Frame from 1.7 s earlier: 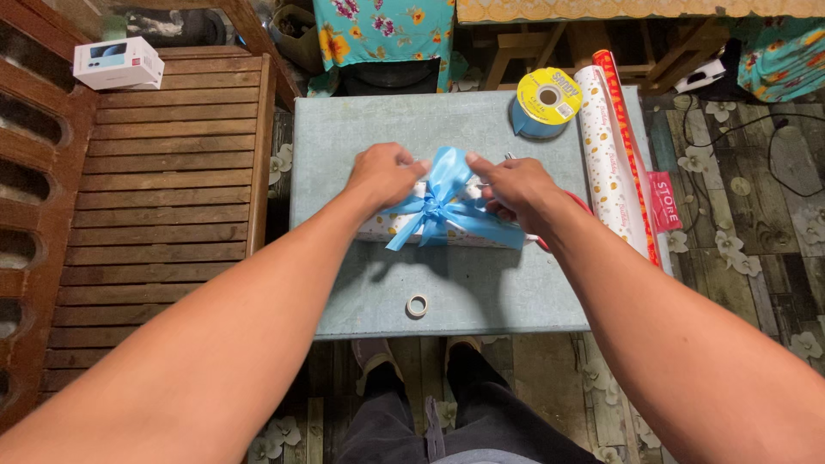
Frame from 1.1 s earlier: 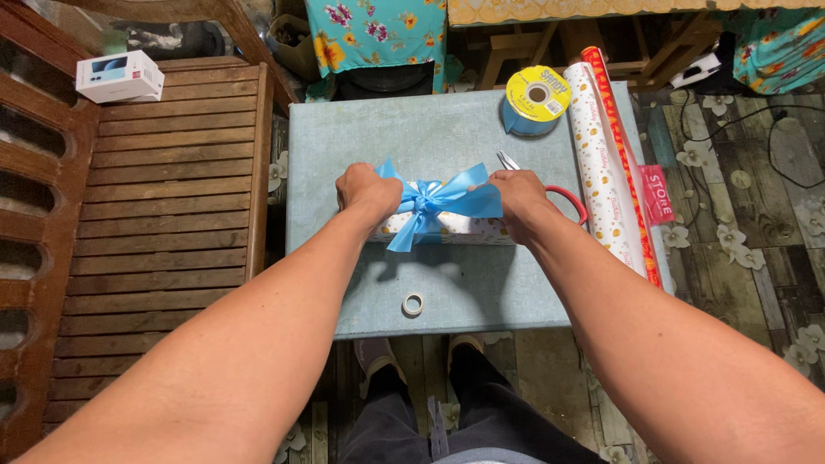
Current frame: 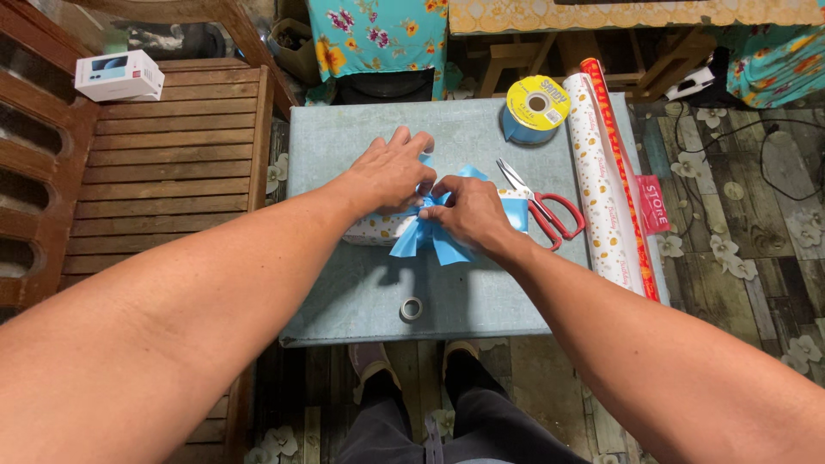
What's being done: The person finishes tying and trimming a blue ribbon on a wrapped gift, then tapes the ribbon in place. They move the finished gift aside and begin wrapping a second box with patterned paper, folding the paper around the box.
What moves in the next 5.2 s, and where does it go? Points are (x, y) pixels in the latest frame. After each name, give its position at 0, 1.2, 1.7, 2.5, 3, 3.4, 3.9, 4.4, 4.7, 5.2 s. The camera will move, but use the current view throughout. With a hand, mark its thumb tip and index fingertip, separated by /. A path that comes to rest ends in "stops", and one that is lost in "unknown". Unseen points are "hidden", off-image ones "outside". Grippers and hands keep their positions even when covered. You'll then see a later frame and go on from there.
left hand: (413, 207)/(419, 199) (409, 204)/(397, 174) (427, 192)/(422, 187) (412, 192)/(406, 190) (411, 234)/(403, 221) (399, 238)/(398, 234) (421, 221)/(407, 203) (422, 227)/(410, 209) (428, 153)/(387, 135) (409, 182)/(394, 183)
right hand: (422, 214)/(436, 196) (427, 201)/(432, 196) (431, 188)/(430, 194) (431, 200)/(443, 185) (420, 212)/(437, 199) (429, 208)/(440, 197) (440, 224)/(447, 196) (450, 230)/(457, 211) (489, 163)/(498, 172) (461, 194)/(476, 197)

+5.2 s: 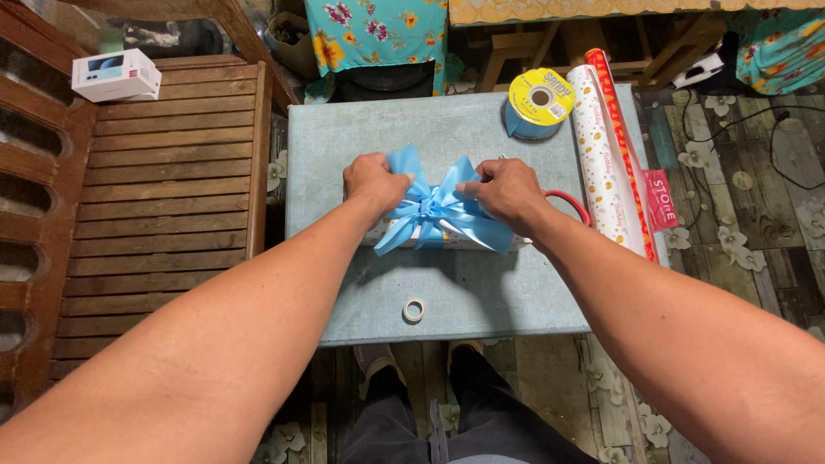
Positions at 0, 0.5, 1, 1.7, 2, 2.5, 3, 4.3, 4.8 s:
red-handled scissors: (539, 197) (539, 197) (539, 197) (539, 197) (539, 197) (555, 195) (565, 193) (579, 357) (555, 341)
left hand: (409, 180)/(393, 181) (417, 160)/(387, 128) (379, 188)/(372, 161) (412, 191)/(427, 176) (473, 220)/(465, 251) (476, 240)/(479, 245) (480, 175)/(497, 225) (486, 229)/(487, 233) (488, 226)/(488, 232)
right hand: (461, 192)/(476, 194) (476, 160)/(496, 149) (464, 185)/(478, 165) (489, 202)/(498, 194) (543, 189)/(544, 193) (556, 212)/(569, 201) (553, 233)/(569, 226) (532, 292)/(531, 323) (518, 284)/(514, 321)

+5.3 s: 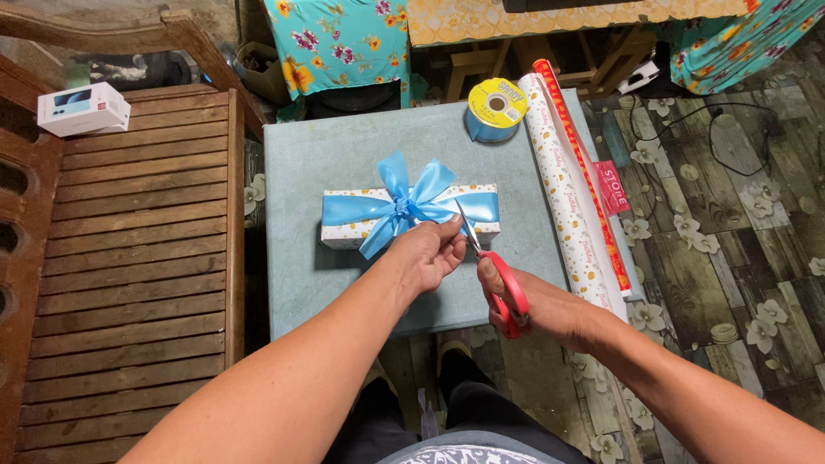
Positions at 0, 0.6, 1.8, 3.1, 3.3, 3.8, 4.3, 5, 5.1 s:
red-handled scissors: (483, 255) (483, 258) (476, 249) (527, 221) (550, 237) (538, 258) (543, 242) (436, 248) (420, 243)
left hand: (458, 217)/(456, 224) (452, 221)/(453, 229) (454, 229)/(457, 236) (428, 186)/(429, 180) (351, 193)/(342, 197) (383, 229)/(372, 247) (347, 233)/(342, 243) (373, 229)/(383, 253) (366, 228)/(387, 249)
right hand: (488, 259)/(497, 305) (486, 264)/(499, 310) (478, 254)/(495, 298) (473, 247)/(496, 252) (503, 269)/(531, 280) (518, 280)/(533, 301) (528, 269)/(546, 278) (404, 278)/(426, 280) (395, 276)/(412, 273)

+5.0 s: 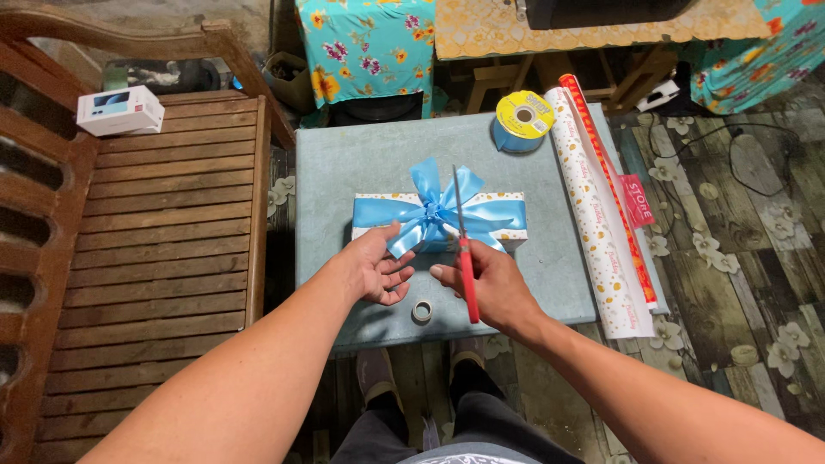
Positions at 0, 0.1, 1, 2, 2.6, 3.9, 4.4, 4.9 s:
red-handled scissors: (464, 242) (449, 238) (438, 217) (436, 224) (465, 185) (470, 167) stops
left hand: (396, 227)/(405, 251) (390, 227)/(409, 248) (405, 221)/(414, 239) (415, 229)/(417, 229) (424, 226)/(424, 212) (426, 218)/(425, 189) (428, 217)/(429, 214) (416, 207)/(416, 202)
right hand: (432, 272)/(453, 275) (423, 269)/(439, 268) (408, 244)/(421, 244) (403, 249)/(423, 232) (430, 217)/(442, 210) (424, 202)/(449, 192) (425, 201)/(447, 192) (428, 208)/(449, 196)

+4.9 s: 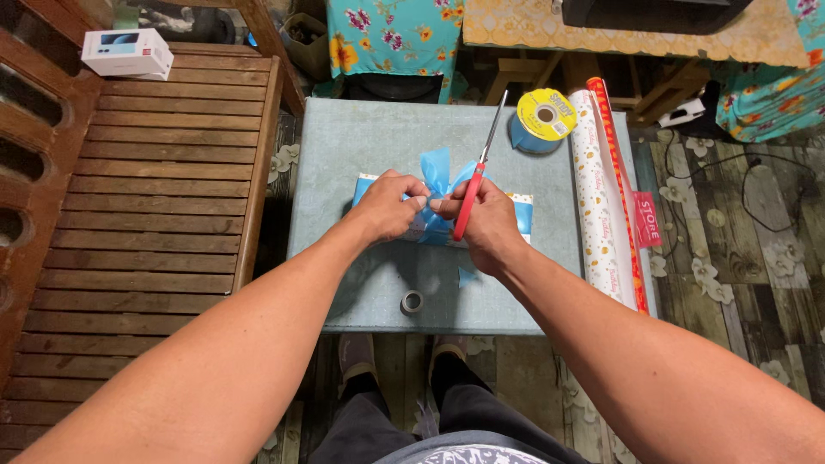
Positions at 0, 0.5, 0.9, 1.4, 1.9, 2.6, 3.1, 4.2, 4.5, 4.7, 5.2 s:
red-handled scissors: (480, 168) (486, 175) (491, 175) (504, 218) (475, 238) (478, 238) (482, 239) (474, 232) (471, 228) (486, 208) (570, 199)
left hand: (423, 200)/(424, 195) (429, 204)/(435, 208) (431, 205)/(438, 208) (437, 211)/(439, 214) (440, 215)/(439, 214) (439, 212)/(441, 214) (441, 213)/(441, 214) (446, 216)/(442, 219) (445, 215)/(444, 217) (446, 213)/(444, 215) (437, 262)/(409, 196)
right hand: (435, 205)/(458, 196) (436, 206)/(460, 199) (442, 202)/(465, 198) (480, 246)/(523, 246) (448, 258)/(488, 275) (452, 259)/(498, 277) (459, 257)/(507, 274) (455, 248)/(499, 263) (450, 245)/(501, 259) (461, 218)/(501, 245) (564, 162)/(565, 217)

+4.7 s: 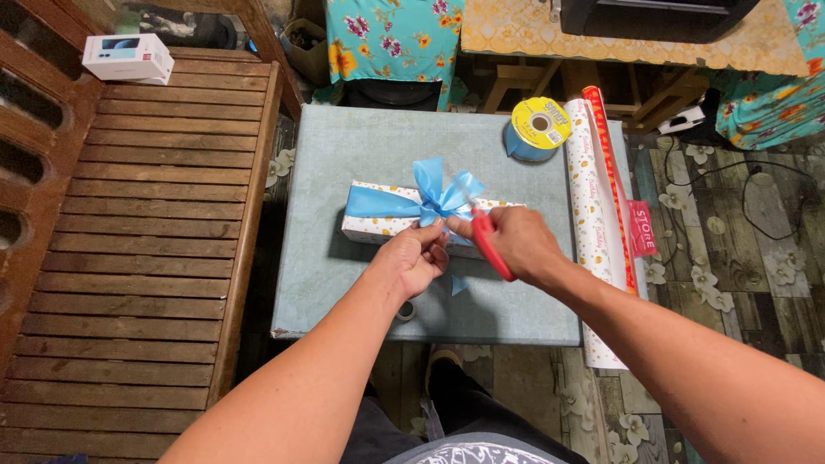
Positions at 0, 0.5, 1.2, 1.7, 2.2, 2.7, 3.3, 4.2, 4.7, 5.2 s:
red-handled scissors: (477, 214) (560, 206) (578, 209) (579, 197) (522, 149) (490, 141) (495, 136) (489, 131) (484, 126) (475, 147)
left hand: (439, 218)/(437, 220) (427, 267)/(401, 201) (350, 164)/(362, 192) (462, 187)/(459, 165) (456, 177)/(456, 169) (459, 170)/(453, 165) (462, 183)/(461, 173) (455, 183)/(451, 173) (450, 180)/(442, 173) (442, 177)/(454, 202)
right hand: (451, 225)/(491, 252) (554, 170)/(556, 224) (552, 207)/(554, 232) (538, 214)/(554, 217) (488, 179)/(500, 174) (464, 179)/(476, 171) (464, 173)/(480, 162) (465, 172)/(476, 157) (462, 169)/(471, 152) (462, 172)/(471, 171)

